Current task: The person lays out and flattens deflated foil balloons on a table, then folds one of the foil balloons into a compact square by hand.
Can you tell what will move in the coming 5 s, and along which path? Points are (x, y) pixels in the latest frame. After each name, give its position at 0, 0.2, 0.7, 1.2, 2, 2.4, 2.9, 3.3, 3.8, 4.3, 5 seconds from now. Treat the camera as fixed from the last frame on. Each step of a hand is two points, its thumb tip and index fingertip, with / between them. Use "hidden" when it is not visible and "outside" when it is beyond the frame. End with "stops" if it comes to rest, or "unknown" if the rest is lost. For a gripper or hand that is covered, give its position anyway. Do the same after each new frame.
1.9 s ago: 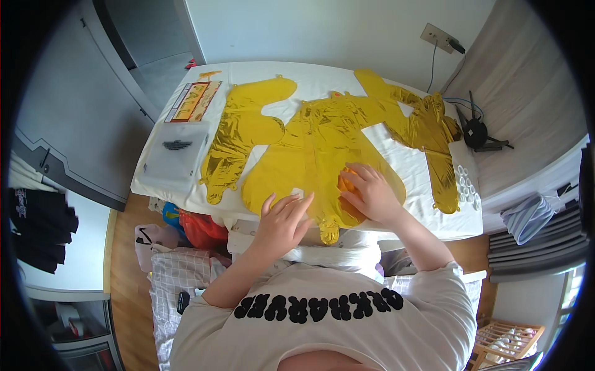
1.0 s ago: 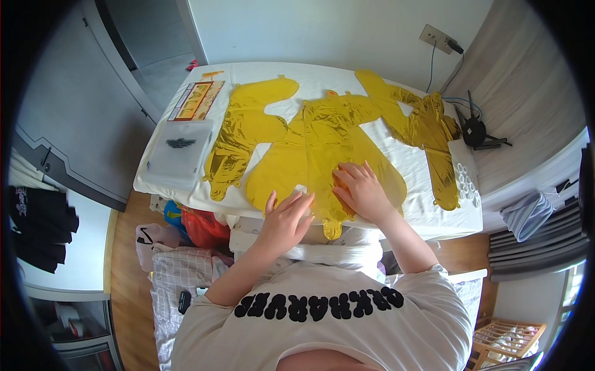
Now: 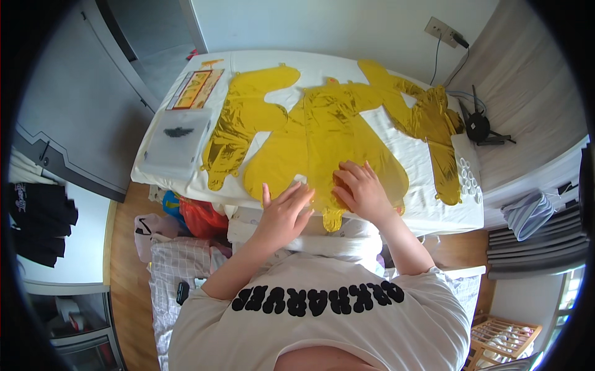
gold foil letter balloon: (326, 141) (327, 140) (329, 141) (328, 140) (339, 141) (335, 139) (339, 141) (337, 141) (331, 140) stops
left hand: (308, 212)/(311, 193) (305, 210)/(307, 196) (303, 212)/(305, 202) (302, 208)/(307, 199) (330, 146)/(327, 116) (329, 146)/(326, 117) unknown
right hand: (337, 190)/(339, 174) (339, 189)/(341, 172) (337, 194)/(339, 175) (336, 194)/(338, 174) (337, 195)/(338, 175) (364, 143)/(366, 133) (377, 89)/(381, 93) (361, 99)/(368, 102) (333, 82)/(331, 80) (345, 100)/(340, 92) (328, 90)/(330, 80)

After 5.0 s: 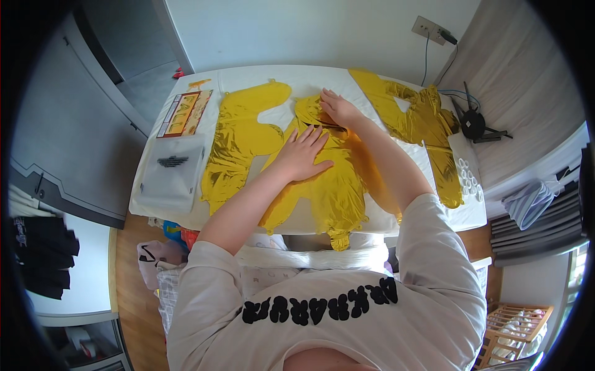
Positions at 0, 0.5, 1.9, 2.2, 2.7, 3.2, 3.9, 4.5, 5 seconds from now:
left hand: (332, 164)/(324, 133) (331, 164)/(324, 133) (330, 162)/(324, 132) (326, 161)/(324, 132) (323, 161)/(323, 131) (323, 156)/(322, 131) (323, 143)/(329, 128) (346, 210)/(365, 186) (345, 220)/(364, 185)
right hand: (321, 104)/(322, 92) (316, 110)/(320, 94) (375, 148)/(370, 155) (346, 159)/(346, 137) (342, 138)/(341, 124) (331, 145)/(336, 125) (329, 145)/(335, 123) stops

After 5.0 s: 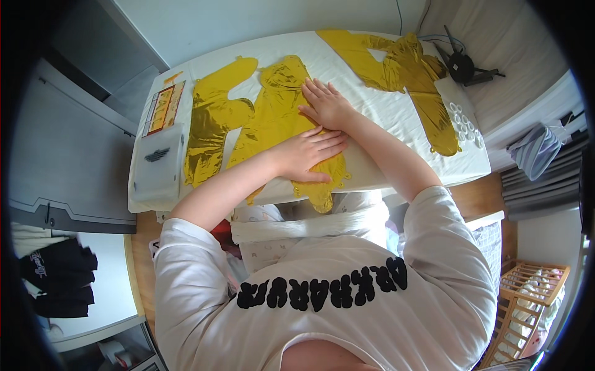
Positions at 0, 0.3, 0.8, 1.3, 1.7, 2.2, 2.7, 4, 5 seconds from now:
left hand: (329, 180)/(345, 142) (330, 182)/(345, 142) (330, 187)/(346, 143) (342, 202)/(358, 161) (307, 70)/(310, 63) (307, 78)/(312, 66) (307, 72)/(311, 61) (240, 175)/(235, 166) (271, 132)/(266, 112)
right hand: (300, 108)/(305, 84) (298, 97)/(308, 76) (296, 97)/(306, 75) stops

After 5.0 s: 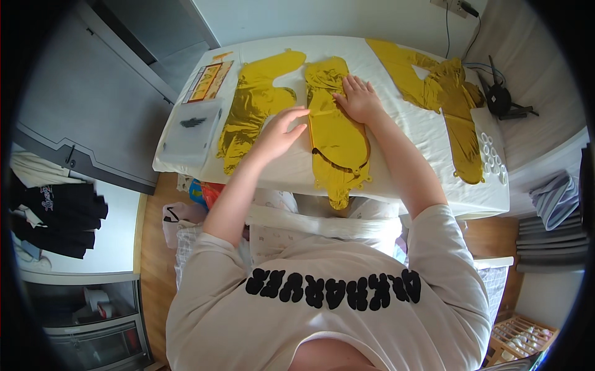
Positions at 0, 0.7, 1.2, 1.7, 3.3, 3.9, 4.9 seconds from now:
left hand: (305, 124)/(304, 104) (319, 123)/(324, 108) (319, 116)/(320, 98) (321, 120)/(321, 99) (328, 125)/(324, 98) (322, 125)/(321, 101) (321, 99)/(317, 87)
right hand: (334, 94)/(347, 76) (337, 95)/(348, 78) (337, 94)/(348, 77) (336, 95)/(348, 77) (352, 112)/(348, 108) (322, 151)/(316, 147) (320, 159)/(316, 155)

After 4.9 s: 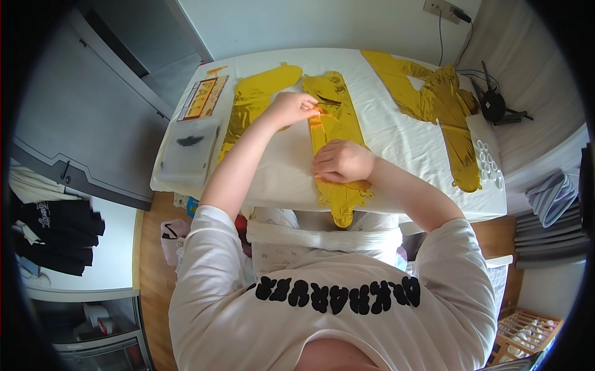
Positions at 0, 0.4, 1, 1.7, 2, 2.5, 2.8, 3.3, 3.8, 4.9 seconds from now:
left hand: (319, 114)/(315, 102) (309, 85)/(300, 76) (310, 115)/(307, 110) (311, 124)/(307, 103) (311, 125)/(305, 100) (337, 133)/(339, 109) (329, 142)/(341, 119) (342, 144)/(343, 119) (343, 148)/(343, 120) (346, 151)/(345, 120)
right hand: (322, 176)/(318, 172) (321, 177)/(318, 172) (323, 177)/(319, 171) (322, 177)/(319, 172) (325, 177)/(318, 174) (325, 175)/(318, 174) (323, 177)/(319, 175) (355, 122)/(353, 117) (353, 125)/(351, 121) (361, 165)/(379, 155)

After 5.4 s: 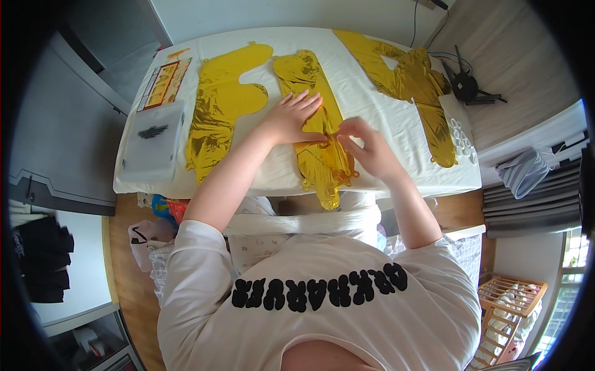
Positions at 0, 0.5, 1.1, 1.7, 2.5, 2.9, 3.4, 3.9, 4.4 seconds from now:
left hand: (321, 140)/(319, 97) (323, 127)/(318, 97) unknown
right hand: (341, 139)/(343, 129) (338, 155)/(329, 149) (346, 169)/(341, 155) (341, 153)/(334, 136) (338, 156)/(323, 111) (338, 152)/(325, 110) (343, 131)/(338, 122) (337, 110)/(331, 101) (321, 94)/(321, 80)

